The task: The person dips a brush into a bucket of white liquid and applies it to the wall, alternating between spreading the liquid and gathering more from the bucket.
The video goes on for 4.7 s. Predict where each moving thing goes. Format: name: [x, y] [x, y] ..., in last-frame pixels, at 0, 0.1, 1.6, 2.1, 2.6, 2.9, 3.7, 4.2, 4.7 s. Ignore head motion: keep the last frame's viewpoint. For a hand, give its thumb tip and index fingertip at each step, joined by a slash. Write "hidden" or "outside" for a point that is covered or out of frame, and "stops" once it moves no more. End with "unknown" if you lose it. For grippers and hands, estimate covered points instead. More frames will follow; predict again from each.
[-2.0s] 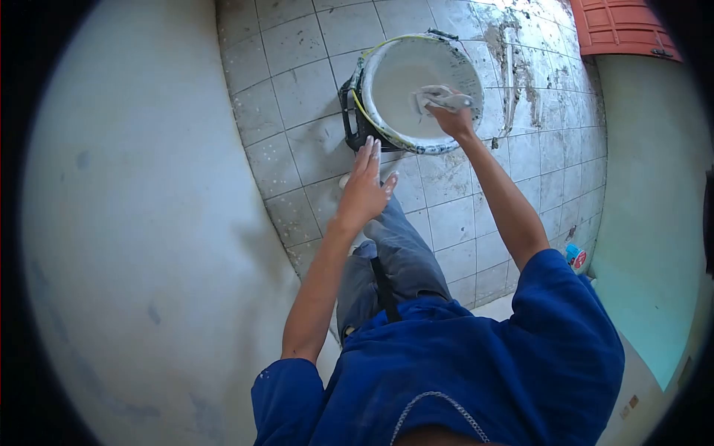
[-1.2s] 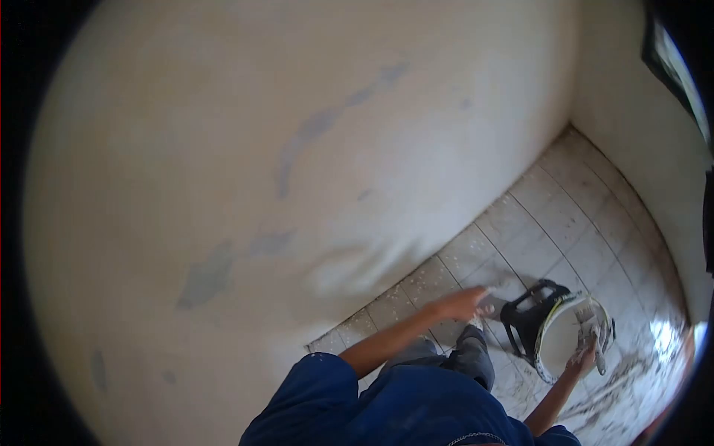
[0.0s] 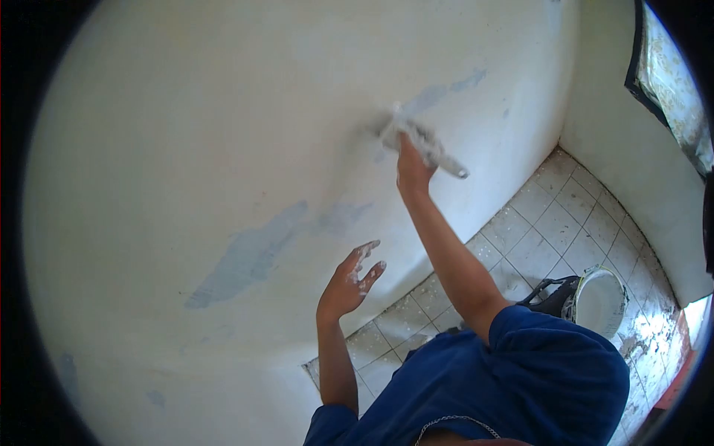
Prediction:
paint-covered flat brush: [417, 139] [421, 195] outside outside [556, 99] hidden [655, 281] [636, 295] [647, 296]
left hand: [383, 267]/[376, 244] [389, 260]/[382, 237] [512, 161]/[491, 140] [525, 152]/[508, 134] [539, 147]/[517, 126] [548, 141]/[527, 121] [633, 247]/[628, 237] [624, 305]/[626, 289] [635, 282]/[631, 269]
right hand: [406, 140]/[413, 136] [416, 182]/[421, 181] outside outside [555, 74]/[540, 67] unknown

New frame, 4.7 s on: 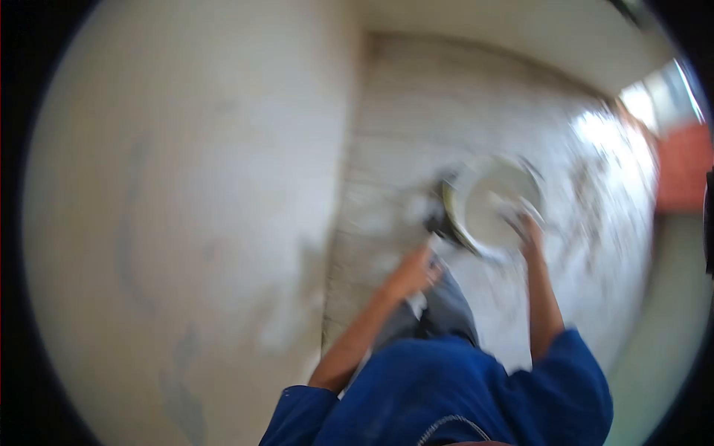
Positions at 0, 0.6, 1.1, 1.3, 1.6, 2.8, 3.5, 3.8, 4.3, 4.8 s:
paint-covered flat brush: [515, 212] [60, 305] hidden [77, 330] hidden hidden [113, 394] hidden hidden [108, 180]
left hand: [439, 264]/[431, 239] outside/[134, 441] unknown
right hand: [521, 214]/[515, 209] [58, 320]/[46, 282] unknown

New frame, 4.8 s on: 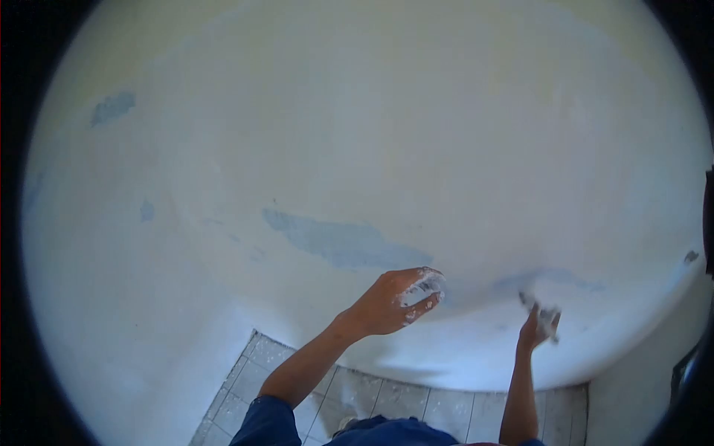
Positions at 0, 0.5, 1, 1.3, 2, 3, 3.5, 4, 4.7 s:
paint-covered flat brush: [540, 316] [571, 271] [533, 343] [515, 370] outside [557, 436] [504, 351] [536, 317] [498, 344]
left hand: [441, 294]/[443, 274] [464, 268]/[464, 254] unknown
right hand: [544, 295]/[552, 292] [567, 259]/[576, 256] unknown

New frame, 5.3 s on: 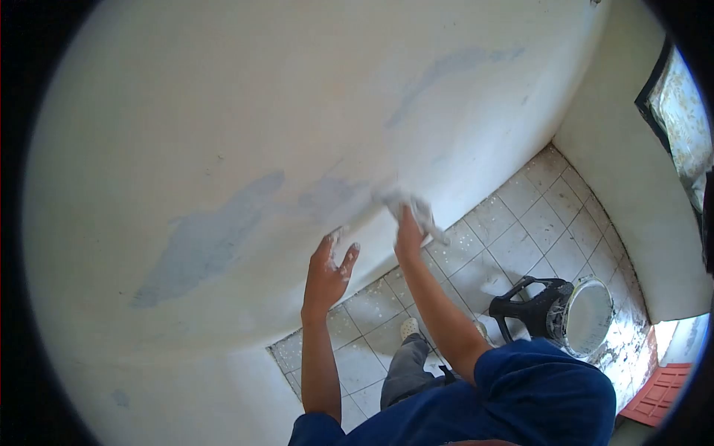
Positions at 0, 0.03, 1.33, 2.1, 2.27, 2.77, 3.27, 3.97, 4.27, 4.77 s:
paint-covered flat brush: [409, 210] [411, 227] [459, 220] [421, 227] [421, 197] [392, 235] [440, 283] [614, 327] [581, 319] [611, 318]
left hand: [355, 248]/[346, 231] [353, 251]/[344, 234] [413, 262]/[408, 248] [369, 298]/[364, 288] [363, 300]/[358, 290] [352, 314]/[347, 304] [383, 321]/[377, 311] [585, 337]/[588, 318] [573, 342]/[575, 323] [530, 328]/[531, 311]
right hand: [405, 202]/[413, 196] [409, 213]/[416, 209] [457, 204]/[460, 204] [419, 219]/[423, 214] [422, 202]/[426, 187] [391, 231]/[390, 223] [433, 289]/[437, 278] [607, 328]/[609, 322] [578, 322]/[579, 317] [613, 315]/[612, 310]

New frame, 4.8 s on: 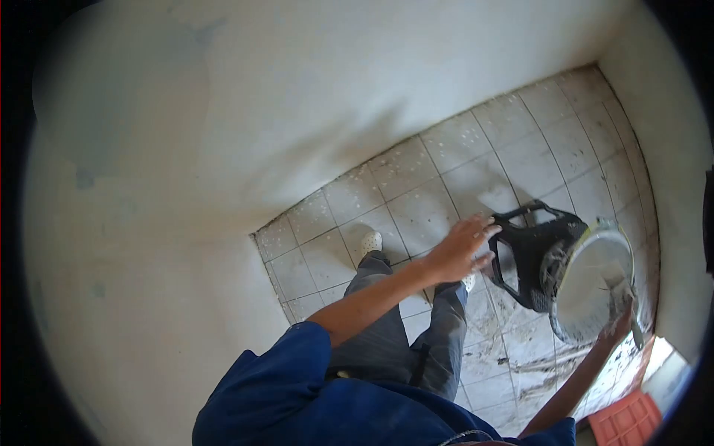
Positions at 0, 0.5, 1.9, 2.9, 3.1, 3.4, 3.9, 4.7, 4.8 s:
paint-covered flat brush: [623, 303] [322, 169] [306, 152] [359, 68] [398, 133] [549, 235] [599, 289] [591, 207] [523, 132]
left hand: [489, 256]/[497, 227] [276, 195]/[275, 188] [266, 223]/[266, 216] [297, 186]/[299, 177] [315, 199]/[315, 188] [410, 212]/[411, 200] [583, 286]/[591, 261] [407, 170]/[403, 150] [389, 153]/[385, 135]
right hand: [627, 300]/[628, 289] [321, 166]/[327, 160] [300, 144]/[308, 141] [355, 67]/[367, 62] [394, 124]/[406, 124] [550, 231]/[559, 223] [591, 291]/[598, 283] [601, 209]/[599, 195] [536, 130]/[536, 121]

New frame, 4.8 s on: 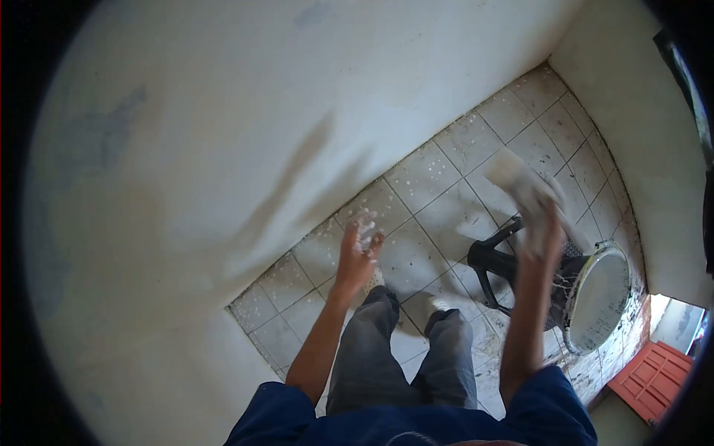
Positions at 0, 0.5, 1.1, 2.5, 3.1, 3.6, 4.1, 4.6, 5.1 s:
paint-covered flat brush: [535, 196] [402, 166] [390, 164] [385, 195] [368, 210] [363, 189] [382, 159] [361, 170] [400, 188]
left hand: [381, 236]/[371, 214] [363, 207]/[355, 198] [365, 224]/[356, 212] [339, 222]/[329, 215] [319, 230]/[310, 227] [326, 225]/[318, 221] [335, 222]/[327, 218] [338, 226]/[332, 224] [370, 219]/[365, 215]
right hand: [553, 196]/[546, 179] [399, 152]/[406, 150] [390, 155]/[390, 151] [379, 179]/[378, 175] [360, 199]/[360, 195] [362, 185]/[363, 180] [374, 162]/[376, 151] [362, 171]/[361, 161] [396, 185]/[400, 181]

